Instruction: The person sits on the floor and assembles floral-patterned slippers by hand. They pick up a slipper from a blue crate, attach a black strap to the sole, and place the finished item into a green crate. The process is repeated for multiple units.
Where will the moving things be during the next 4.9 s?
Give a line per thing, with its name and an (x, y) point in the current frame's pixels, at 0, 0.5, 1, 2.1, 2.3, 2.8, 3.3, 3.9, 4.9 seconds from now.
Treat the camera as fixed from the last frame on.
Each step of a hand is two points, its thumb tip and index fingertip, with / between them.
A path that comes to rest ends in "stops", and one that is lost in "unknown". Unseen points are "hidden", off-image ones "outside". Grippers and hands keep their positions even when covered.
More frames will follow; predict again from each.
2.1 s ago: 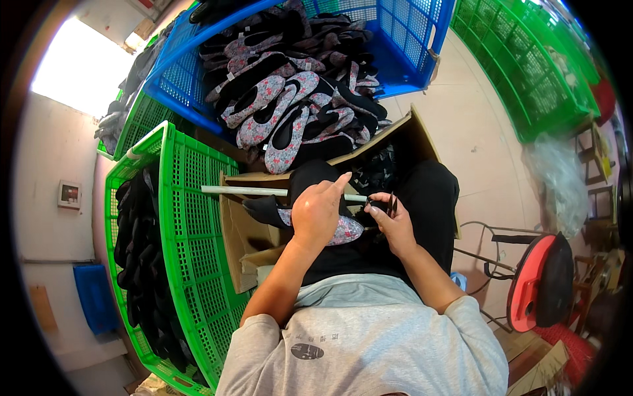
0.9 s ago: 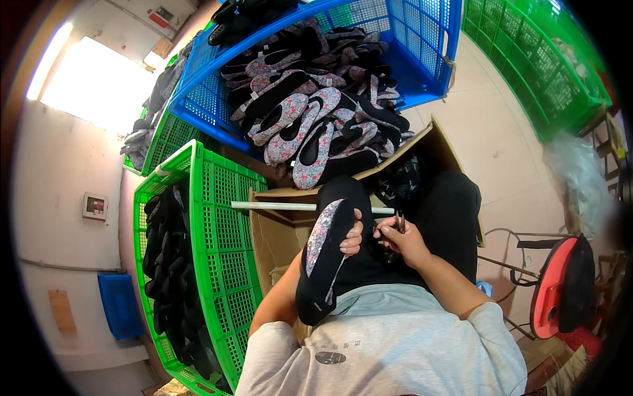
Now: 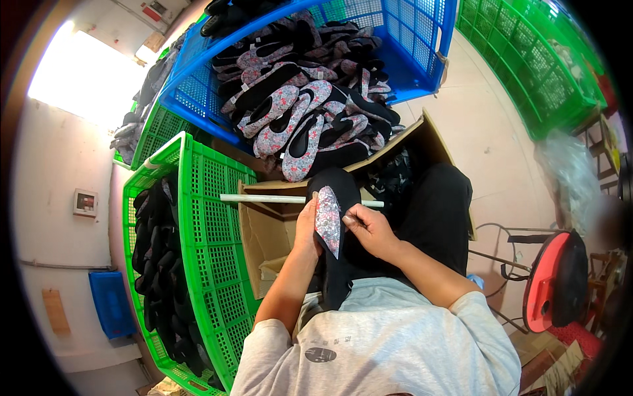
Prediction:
black slipper with floral lining: (331, 241) (329, 242) (330, 243) (335, 242) (352, 221) (405, 179) (375, 225) (346, 238) (333, 201)
black scissors: (354, 224) (364, 220) (351, 229) (377, 209) (380, 194) (438, 166) (394, 218) (365, 233) (353, 180)
left hand: (312, 193)/(326, 199) (309, 196)/(327, 197) (310, 195)/(325, 200) (321, 193)/(326, 192) (346, 198)/(342, 176) (388, 183)/(396, 183) (356, 209)/(362, 214) (332, 230)/(325, 232) (333, 216)/(323, 212)
right hand: (345, 222)/(349, 222) (366, 207)/(360, 211) (347, 235)/(347, 222) (364, 206)/(360, 200) (360, 199)/(358, 189) (430, 183)/(436, 171) (382, 238)/(383, 221) (348, 240)/(349, 230) (334, 183)/(337, 183)

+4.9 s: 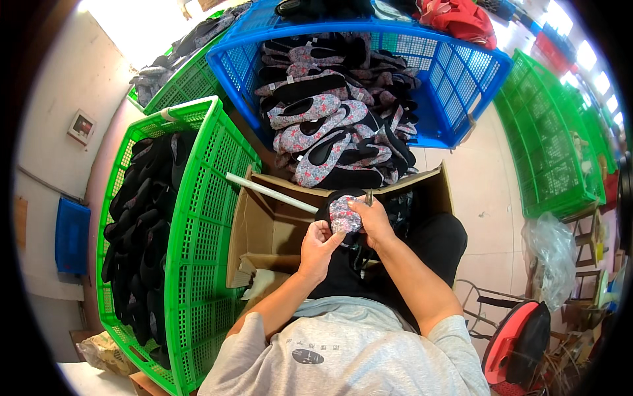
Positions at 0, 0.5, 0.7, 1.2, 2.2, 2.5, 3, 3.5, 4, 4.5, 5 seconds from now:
black slipper with floral lining: (345, 218) (345, 217) (345, 217) (344, 220) (347, 219) (345, 221) (341, 220) (344, 221) (342, 204) (345, 205) (333, 233)
black scissors: (369, 204) (372, 205) (372, 206) (369, 224) (370, 216) (366, 218) (363, 214) (362, 215) (352, 222) (352, 228) (371, 241)
left hand: (342, 232)/(332, 225) (340, 229)/(335, 227) (346, 232)/(335, 232) (318, 223)/(320, 222) (342, 234)/(344, 219) (337, 229)/(338, 213) (322, 215)/(323, 204) (335, 229)/(338, 212) (324, 197)/(324, 195) (318, 206)/(316, 206) (300, 207)/(307, 189)
right hand: (351, 201)/(353, 202) (354, 203)/(359, 203) (354, 204)/(358, 205) (353, 219)/(357, 216) (361, 223)/(366, 206) (365, 225)/(367, 212) (358, 212)/(363, 212) (356, 214)/(364, 216) (344, 222)/(353, 224) (345, 230)/(356, 233) (359, 240)/(362, 243)

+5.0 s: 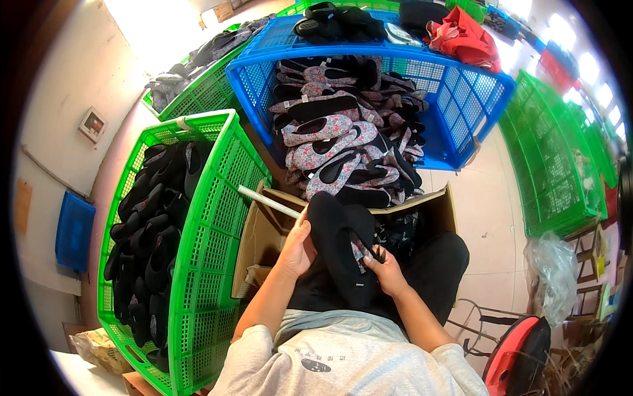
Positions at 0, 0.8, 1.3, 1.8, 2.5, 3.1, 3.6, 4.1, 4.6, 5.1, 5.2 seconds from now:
black slipper with floral lining: (341, 247) (361, 241) (364, 252) (367, 256) (366, 242) (334, 230) (338, 231) (355, 229) (364, 224) (361, 226) (353, 231)
black scissors: (377, 256) (382, 262) hidden hidden (397, 259) (394, 251) (370, 298) (371, 297) (371, 290) stops
left hand: (311, 221)/(318, 205) (376, 232)/(333, 195) (348, 210)/(350, 220) (350, 218)/(355, 234) (344, 217)/(335, 202) (308, 207)/(323, 202) (305, 204)/(333, 196) (330, 214)/(324, 200) (382, 276)/(363, 270) (349, 226)/(359, 224) (328, 214)/(343, 213)
right hand: (365, 255)/(368, 259) (373, 259)/(370, 254) (377, 258)/(371, 257) (369, 264)/(365, 254) (391, 251)/(389, 249) (395, 243)/(391, 239) (373, 248)/(351, 257) (385, 248)/(360, 251) (386, 248)/(376, 241) (373, 258)/(378, 237) (365, 266)/(372, 240)

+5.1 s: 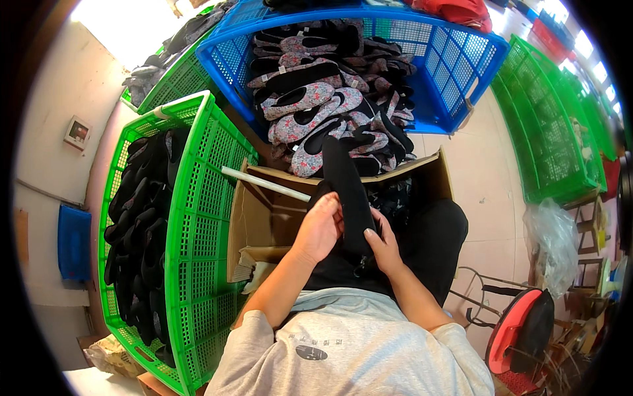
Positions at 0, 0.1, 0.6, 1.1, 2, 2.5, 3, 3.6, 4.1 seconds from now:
black slipper with floral lining: (348, 198) (340, 204) (328, 208) (319, 222) (214, 153) hidden hidden hidden hidden
black scissors: (364, 262) (365, 261) hidden hidden (371, 239) (369, 243) (371, 243) (350, 263) (350, 260)
left hand: (335, 199)/(346, 196) (311, 188)/(327, 185) (304, 201)/(323, 190) (275, 192)/(281, 180) (171, 194)/(174, 190) (217, 185)/(210, 182) (303, 176)/(301, 169) (315, 170)/(312, 163) (316, 165)/(314, 155)
right hand: (364, 231)/(368, 208) (356, 241)/(362, 212) (351, 256)/(362, 219) (354, 261)/(355, 222) (379, 227)/(365, 222) (370, 232)/(361, 227) (356, 246)/(346, 237) (347, 255)/(333, 250) (343, 258)/(330, 252)

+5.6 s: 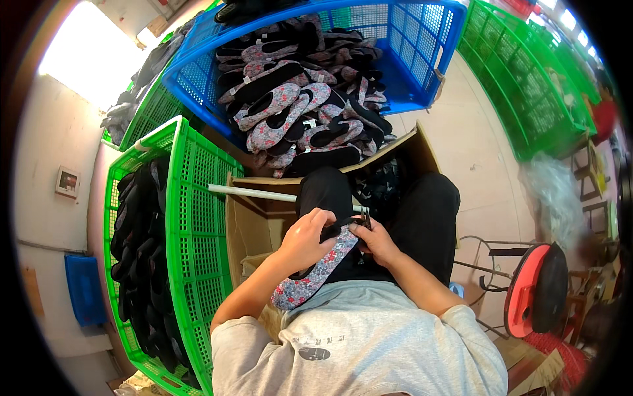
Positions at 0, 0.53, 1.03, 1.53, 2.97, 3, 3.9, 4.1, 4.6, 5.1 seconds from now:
black scissors: (365, 223) (369, 219) (387, 210) (361, 214) (371, 217) (371, 217) (361, 234) (359, 242) (351, 232) (347, 231)
left hand: (334, 239)/(332, 225) (347, 224)/(343, 222) (352, 205)/(349, 212) (355, 205)/(351, 210) (337, 242)/(334, 243) stops
right hand: (352, 225)/(349, 223) (353, 225)/(353, 219) (372, 214)/(370, 213) (348, 221)/(350, 223) (358, 218)/(351, 225) (358, 218)/(351, 225) (365, 230)/(361, 234) (360, 242)/(360, 243) (356, 234)/(364, 234) (352, 231)/(365, 235)

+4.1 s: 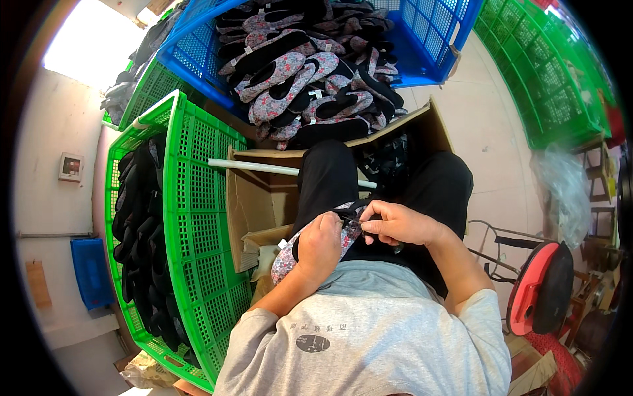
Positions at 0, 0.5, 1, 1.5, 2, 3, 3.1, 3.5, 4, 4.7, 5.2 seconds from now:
black scissors: (364, 224) (356, 213) (352, 211) (355, 211) (389, 219) (371, 221) (369, 220) (364, 219) (362, 218) (366, 219) (376, 203)
right hand: (365, 224)/(365, 225) (361, 215)/(370, 215) (357, 212)/(370, 216) (362, 212)/(368, 214) (393, 213)/(383, 210) (376, 217)/(370, 214) (373, 220)/(367, 215) (357, 226)/(360, 212) (357, 224)/(359, 212) (369, 212)/(364, 211) (368, 199)/(374, 190)

